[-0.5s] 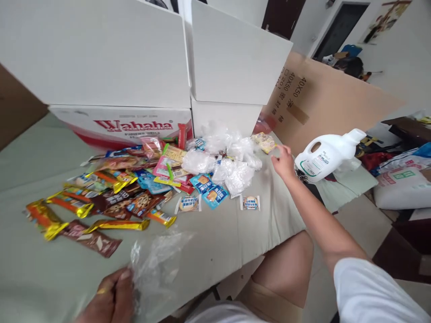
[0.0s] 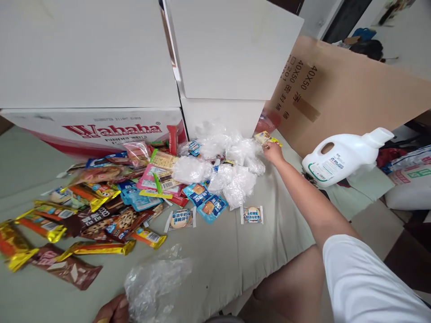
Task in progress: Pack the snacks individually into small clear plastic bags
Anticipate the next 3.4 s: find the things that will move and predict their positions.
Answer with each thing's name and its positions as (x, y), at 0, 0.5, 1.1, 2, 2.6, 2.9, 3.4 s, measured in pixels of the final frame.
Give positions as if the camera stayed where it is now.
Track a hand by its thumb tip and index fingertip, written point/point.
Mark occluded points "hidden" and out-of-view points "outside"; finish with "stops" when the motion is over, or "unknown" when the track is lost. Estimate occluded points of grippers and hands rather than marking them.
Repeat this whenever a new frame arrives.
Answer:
clear plastic wrap sheet: (151, 300) (158, 296) (116, 318) outside outside outside outside
small crumpled clear plastic: (239, 144) (210, 142) hidden hidden hidden hidden hidden

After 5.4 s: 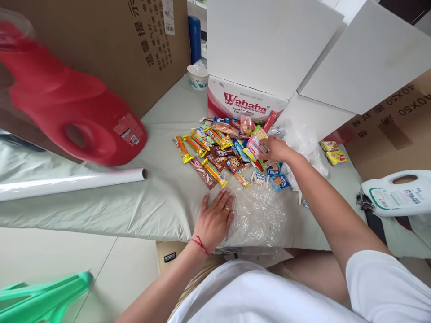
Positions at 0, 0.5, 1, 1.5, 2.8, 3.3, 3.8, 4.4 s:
pink snack packet: hidden (256, 159) (244, 210) (249, 209) hidden hidden hidden hidden
yellow-edged white snack packet: (253, 158) (253, 158) (253, 158) hidden (246, 208) (246, 207) (250, 208) (250, 208)
left hand: (233, 211)/(237, 197) (232, 210)/(236, 195) (225, 209)/(231, 195) (226, 209)/(230, 195) (226, 208)/(229, 193) (226, 209)/(229, 193) (219, 220)/(221, 198) (206, 215)/(207, 214)

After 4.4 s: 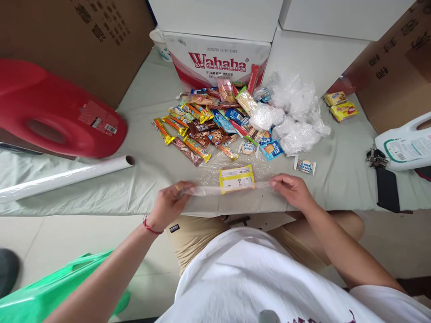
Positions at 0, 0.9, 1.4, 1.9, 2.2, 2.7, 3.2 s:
clear plastic wrap sheet: (232, 182) (233, 175) (226, 181) (230, 181) (231, 181) (245, 177) (242, 178)
left hand: (192, 190)/(196, 189) (235, 182)/(243, 174) (226, 186)/(236, 184) unknown
right hand: (271, 183)/(268, 185) (235, 150)/(235, 147) (240, 187)/(236, 188) (238, 204)/(244, 203) (240, 204)/(244, 204) (268, 162)/(263, 164) (258, 168)/(260, 171)

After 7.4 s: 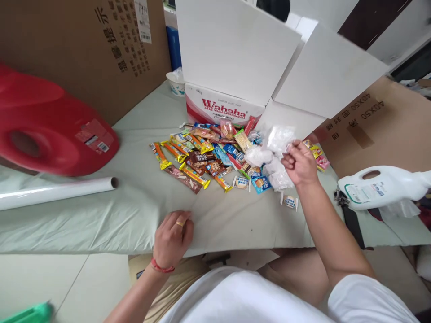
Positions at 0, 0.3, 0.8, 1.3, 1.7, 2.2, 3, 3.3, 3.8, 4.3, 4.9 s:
clear plastic wrap piece: (280, 139) (234, 208) (266, 225) (259, 214) (249, 220) (257, 221) (241, 218) (242, 223) (230, 227) (230, 207) (223, 230)
left hand: (189, 218)/(193, 217) (231, 213)/(230, 213) (241, 214)/(238, 220) (245, 220)/(237, 221) (226, 219)/(220, 221) (253, 229)/(251, 229) (203, 222)/(197, 228) (206, 227)/(199, 231) (193, 206)/(198, 212) (204, 184)/(201, 191) (184, 228)/(178, 232)
right hand: (286, 146)/(290, 147) (241, 222)/(235, 220) (262, 226)/(259, 226) (265, 223)/(261, 215) (254, 206)/(255, 208) (260, 206)/(256, 216) (266, 214)/(264, 215) (246, 211)/(248, 190) (235, 207)/(232, 206) (254, 215)/(245, 214) (242, 224)/(250, 201)

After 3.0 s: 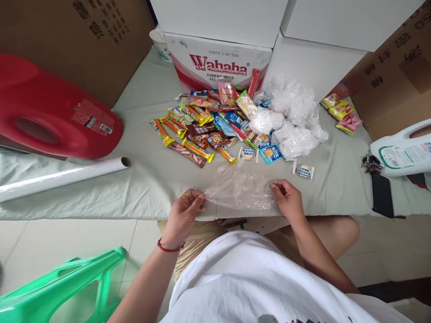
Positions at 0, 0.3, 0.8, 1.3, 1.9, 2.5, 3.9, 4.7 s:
clear plastic wrap piece: (241, 188) (240, 193) (231, 195) (231, 174) (227, 198) (225, 205) (239, 189) (223, 192)
left hand: (207, 193)/(204, 198) (210, 197)/(206, 201) (193, 179)/(203, 185) (205, 157)/(204, 164) (190, 199)/(187, 202) (199, 186)/(203, 190) (187, 172)/(182, 163) (214, 181)/(217, 167)
right hand: (274, 184)/(273, 185) (250, 182)/(253, 160) (237, 178)/(235, 178) (257, 185)/(248, 184) (248, 194)/(256, 172) (239, 184)/(241, 187) (214, 245)/(207, 222) (249, 123)/(252, 121)

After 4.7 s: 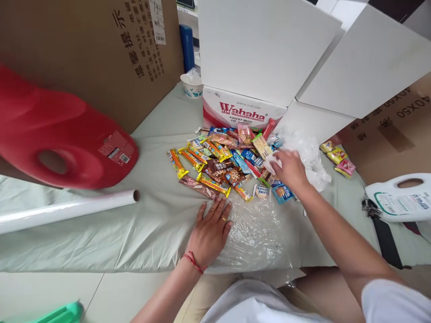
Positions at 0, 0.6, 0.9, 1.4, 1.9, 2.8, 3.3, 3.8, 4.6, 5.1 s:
clear plastic wrap piece: (257, 235) (257, 235) (257, 235) (257, 235) (257, 235) (257, 235) (257, 235) (245, 250) (235, 260) (235, 252)
green-edged cracker packet: (263, 148) (263, 166) (238, 236) (244, 236) (244, 236) (235, 240) (234, 241) (230, 234) (227, 232) (229, 230)
brown and green wafer packet: (271, 176) (271, 176) (271, 176) (271, 176) (271, 176) (239, 233) (237, 234) (233, 228) stops
balled-up white plastic wrap: (272, 163) (272, 163) (272, 163) (285, 163) (297, 163) (283, 181) stops
left hand: (230, 221)/(233, 205) (226, 221)/(232, 205) (218, 223)/(228, 203) (221, 222)/(230, 207) (222, 221)/(231, 207) (222, 221)/(230, 204) (220, 220)/(230, 203) (215, 213)/(221, 195) (202, 214)/(209, 197) (210, 221)/(219, 212)
right hand: (268, 164)/(269, 162) (263, 182)/(259, 161) (243, 254)/(237, 228) (280, 169)/(276, 163) (284, 181)/(277, 164) (239, 249)/(235, 221) (243, 247)/(239, 225) (236, 245)/(235, 220) (237, 241)/(232, 219) (233, 241)/(232, 218)

